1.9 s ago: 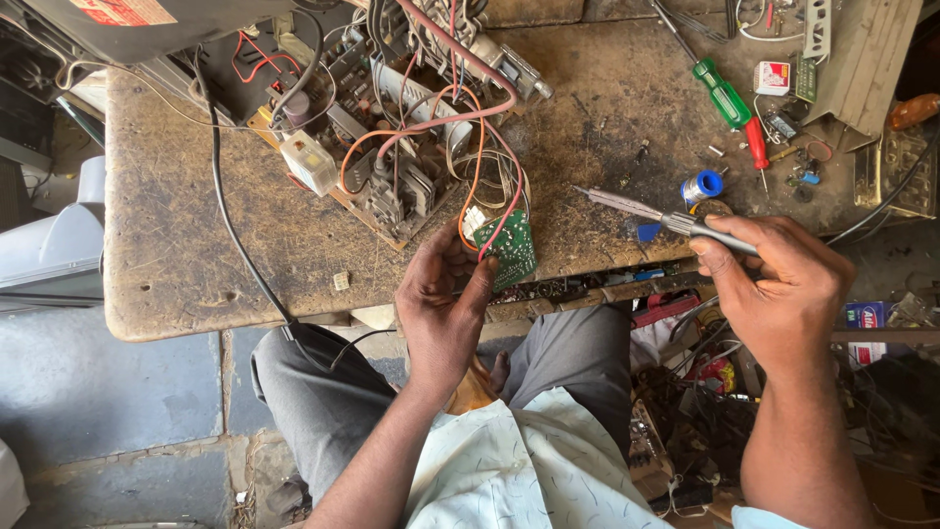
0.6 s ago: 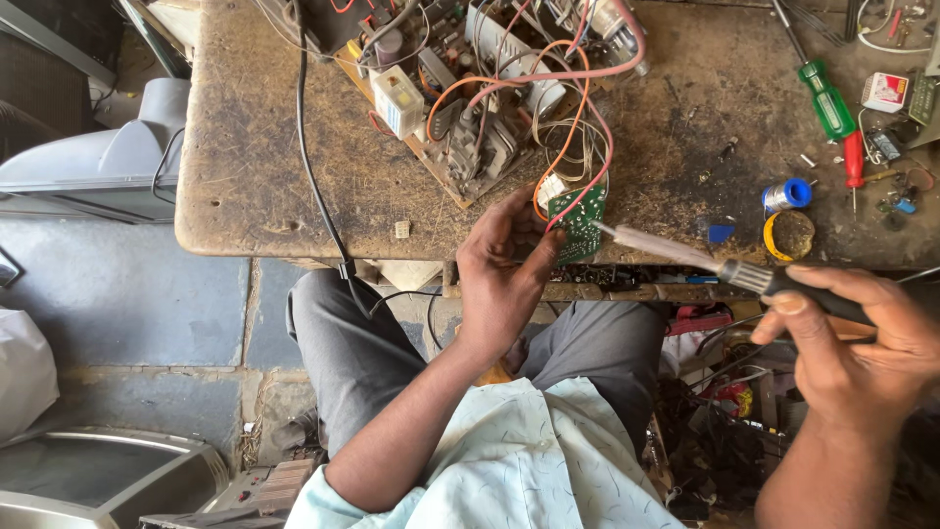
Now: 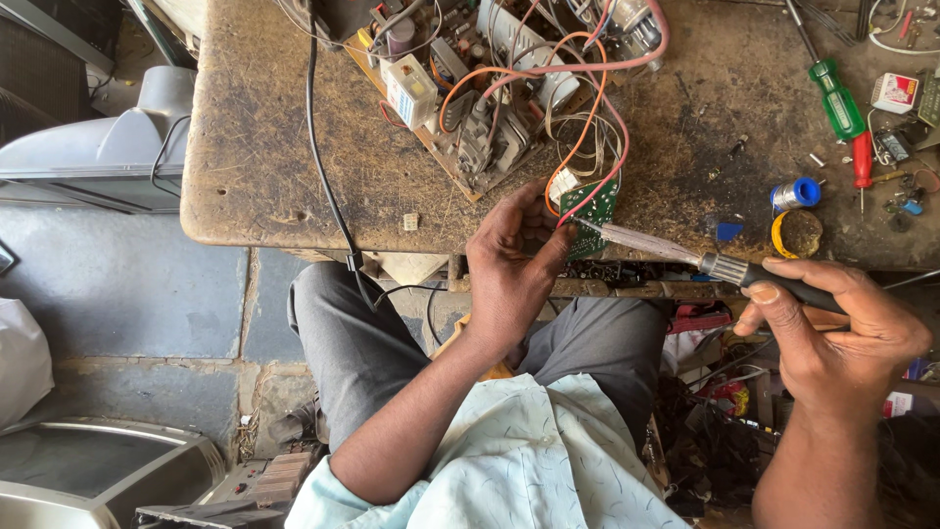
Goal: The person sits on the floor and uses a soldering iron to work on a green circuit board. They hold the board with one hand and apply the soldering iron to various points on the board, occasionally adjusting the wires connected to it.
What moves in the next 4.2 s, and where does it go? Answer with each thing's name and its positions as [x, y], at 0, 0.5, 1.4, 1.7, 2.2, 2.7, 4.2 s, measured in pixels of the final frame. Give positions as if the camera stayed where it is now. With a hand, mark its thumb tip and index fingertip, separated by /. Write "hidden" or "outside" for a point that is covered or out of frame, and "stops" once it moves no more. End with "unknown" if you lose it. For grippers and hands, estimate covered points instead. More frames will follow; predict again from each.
soldering iron with black handle: [717, 266] [715, 260] [709, 270] [704, 268] [703, 272] [795, 282] hidden
right hand: [766, 279]/[775, 262] [756, 273]/[771, 249] [750, 294]/[759, 262] [741, 287]/[748, 256] [738, 294]/[745, 268] [845, 327]/[850, 304] unknown

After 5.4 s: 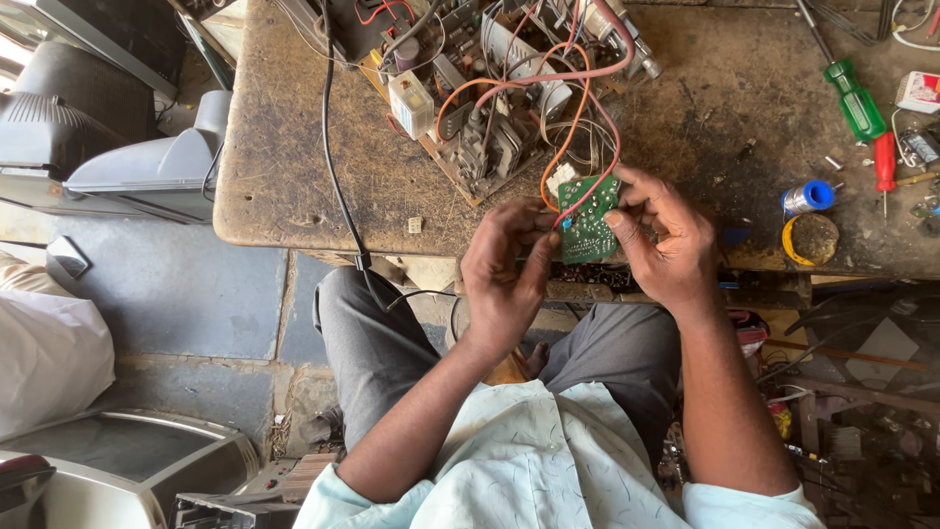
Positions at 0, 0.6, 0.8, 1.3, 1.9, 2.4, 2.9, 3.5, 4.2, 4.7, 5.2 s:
small green circuit board with white socket: [587, 217] [589, 217] [588, 216] [586, 218] [588, 221] [596, 210] [597, 214] [647, 205] [622, 211] [620, 211] [603, 222]
red wire: [615, 140] [612, 141] [612, 142] [615, 152] [613, 149] [610, 141] [609, 152] [601, 147] [620, 151] [619, 159] [622, 163]
left hand: [553, 239]/[541, 210] [562, 241]/[556, 218] [561, 240]/[558, 220] [560, 240]/[566, 226] [565, 243]/[567, 229] [569, 245]/[554, 201] [561, 242]/[533, 194] [539, 238]/[504, 188] [577, 261]/[583, 216] [567, 278]/[587, 234] [564, 290]/[600, 243]
right hand: [609, 215]/[622, 172] [610, 217]/[621, 172] [608, 216]/[620, 170] [606, 217]/[619, 174] [610, 217]/[626, 177] [615, 215]/[631, 169] [619, 218]/[628, 183] [667, 208]/[681, 162] [629, 221]/[649, 181] [639, 223]/[648, 167] [641, 221]/[641, 186]

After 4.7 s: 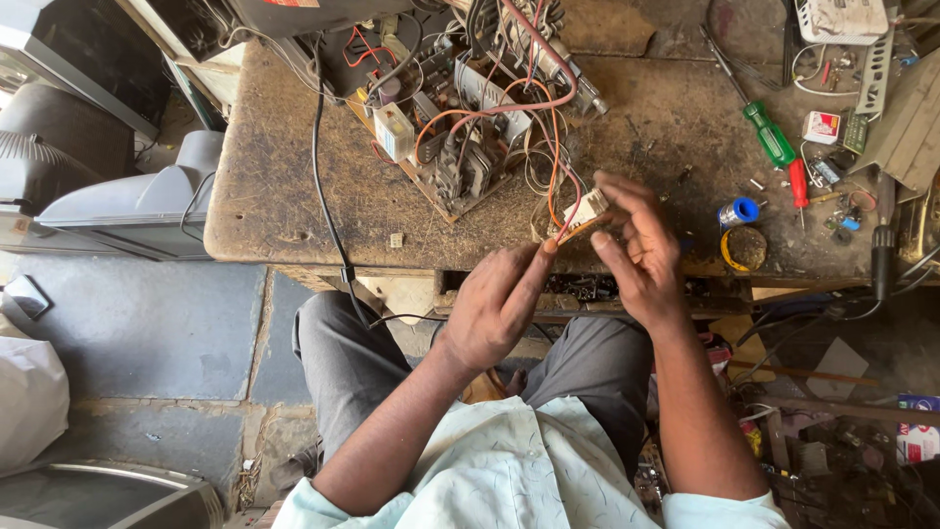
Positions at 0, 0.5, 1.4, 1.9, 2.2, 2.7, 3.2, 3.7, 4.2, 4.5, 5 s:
small green circuit board with white socket: [579, 223] [566, 234] [563, 236] [560, 237] [555, 237] [554, 237] [549, 228] [547, 226] [566, 223] [571, 217] [574, 215]
red wire: [574, 176] [577, 180] [580, 168] [581, 168] [584, 170] [584, 168] [585, 167] [598, 171] [629, 150] [624, 140] [628, 133]
left hand: [535, 286]/[550, 241] [533, 297]/[561, 249] [539, 267]/[537, 219] [536, 267]/[532, 224] [531, 272]/[533, 230] [529, 281]/[539, 233] [528, 279]/[546, 234] [541, 290]/[569, 244] [580, 267]/[576, 218] [589, 255]/[581, 210] [587, 238]/[575, 210]
right hand: [597, 235]/[602, 186] [599, 235]/[597, 203] [584, 250]/[604, 213] [572, 254]/[595, 231] [574, 252]/[588, 233] [576, 250]/[589, 245] [597, 235]/[599, 230] [575, 262]/[578, 247] [630, 224]/[632, 211] [616, 218]/[633, 178] [618, 204]/[627, 167]

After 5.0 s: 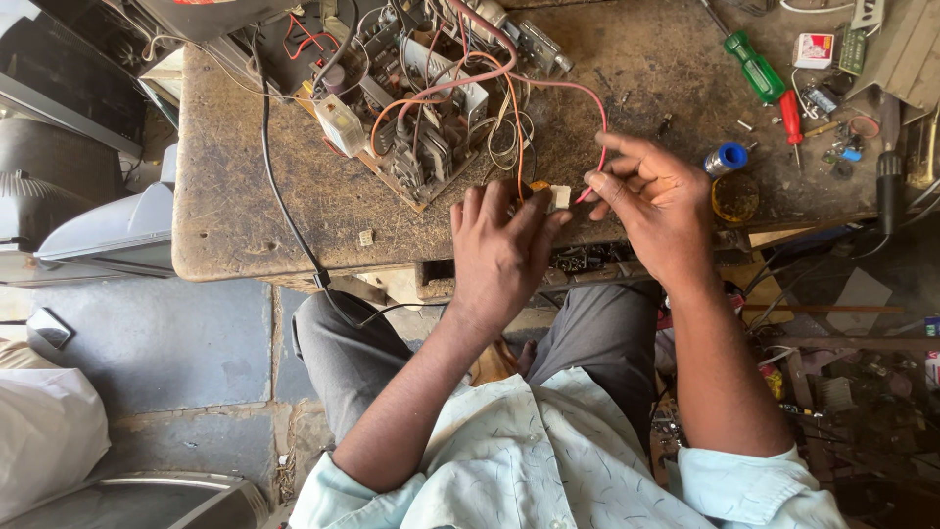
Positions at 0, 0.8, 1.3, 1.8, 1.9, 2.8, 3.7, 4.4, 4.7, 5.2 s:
small green circuit board with white socket: [545, 198] [544, 193] [546, 194] [545, 194] [547, 195] [545, 202] [550, 201] [553, 199] [550, 204] [552, 178]
red wire: [593, 97] [588, 90] [592, 88] [607, 86] [608, 86] [608, 89] [607, 88] [577, 78] stops
left hand: [562, 221]/[546, 193] [552, 209]/[539, 189] [561, 213]/[539, 194] [565, 222]/[539, 192] [565, 224]/[540, 191] [562, 226]/[538, 191] [562, 225]/[548, 187] [552, 220]/[560, 185] [555, 234]/[554, 167] [535, 226]/[511, 180]
right hand: [593, 178]/[598, 135] [582, 171]/[578, 150] [581, 176]/[578, 158] [580, 177]/[578, 158] [579, 177]/[575, 159] [576, 195]/[574, 174] [579, 203]/[578, 180] [570, 221]/[592, 186] [576, 217]/[604, 178] [586, 190]/[595, 121]

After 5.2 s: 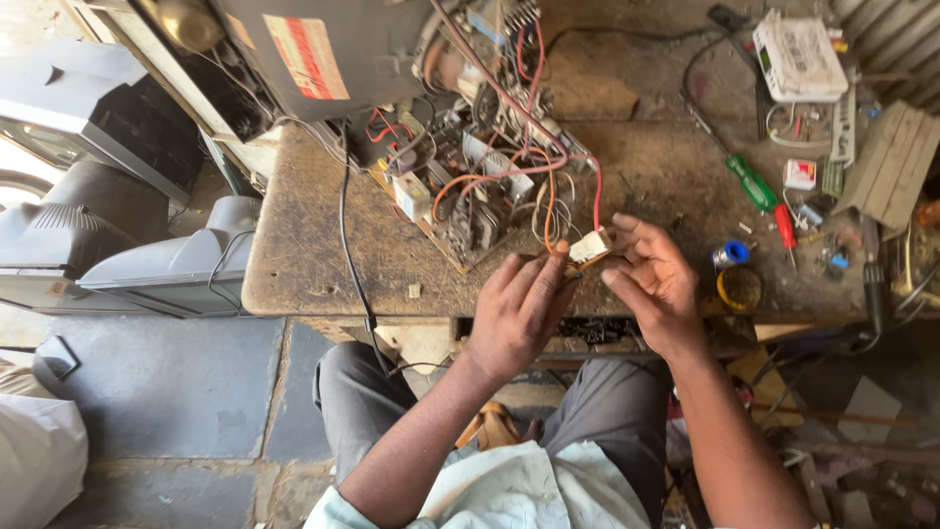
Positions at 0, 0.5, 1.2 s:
small green circuit board with white socket: [586, 253] [596, 224] [563, 199]
left hand: [571, 287]/[562, 244] [584, 267]/[538, 211] [525, 248]/[482, 226]
right hand: [608, 268]/[619, 218] [601, 235]/[614, 188] [574, 196]/[584, 150]

